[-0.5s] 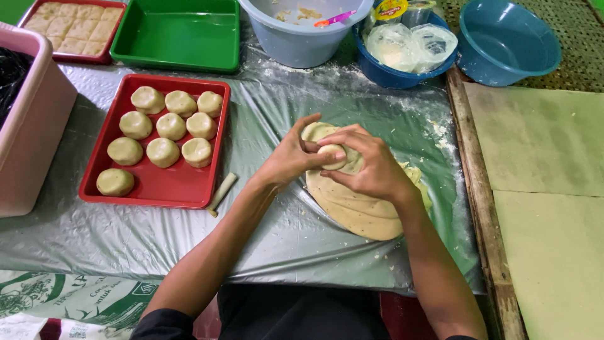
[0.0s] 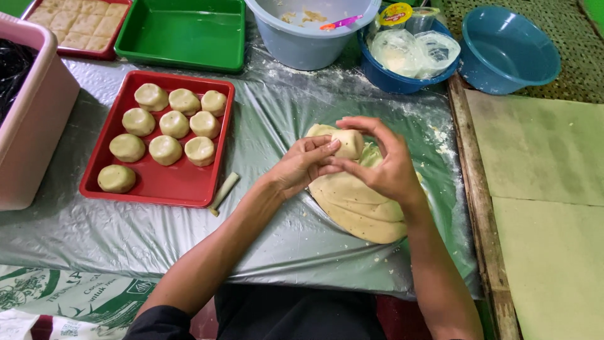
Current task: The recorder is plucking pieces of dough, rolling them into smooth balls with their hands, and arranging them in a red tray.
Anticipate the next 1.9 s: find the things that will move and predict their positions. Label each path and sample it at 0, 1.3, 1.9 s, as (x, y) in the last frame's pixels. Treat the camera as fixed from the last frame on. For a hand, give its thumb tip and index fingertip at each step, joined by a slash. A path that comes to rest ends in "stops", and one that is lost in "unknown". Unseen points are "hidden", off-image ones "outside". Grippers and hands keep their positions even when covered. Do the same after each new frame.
pale dough ball: (346, 144) (160, 166) (151, 184)
left hand: (335, 142)/(340, 146) (325, 132)/(347, 154) (329, 136)/(346, 154)
right hand: (331, 166)/(341, 124) (158, 192)/(147, 166) (167, 191)/(143, 181)

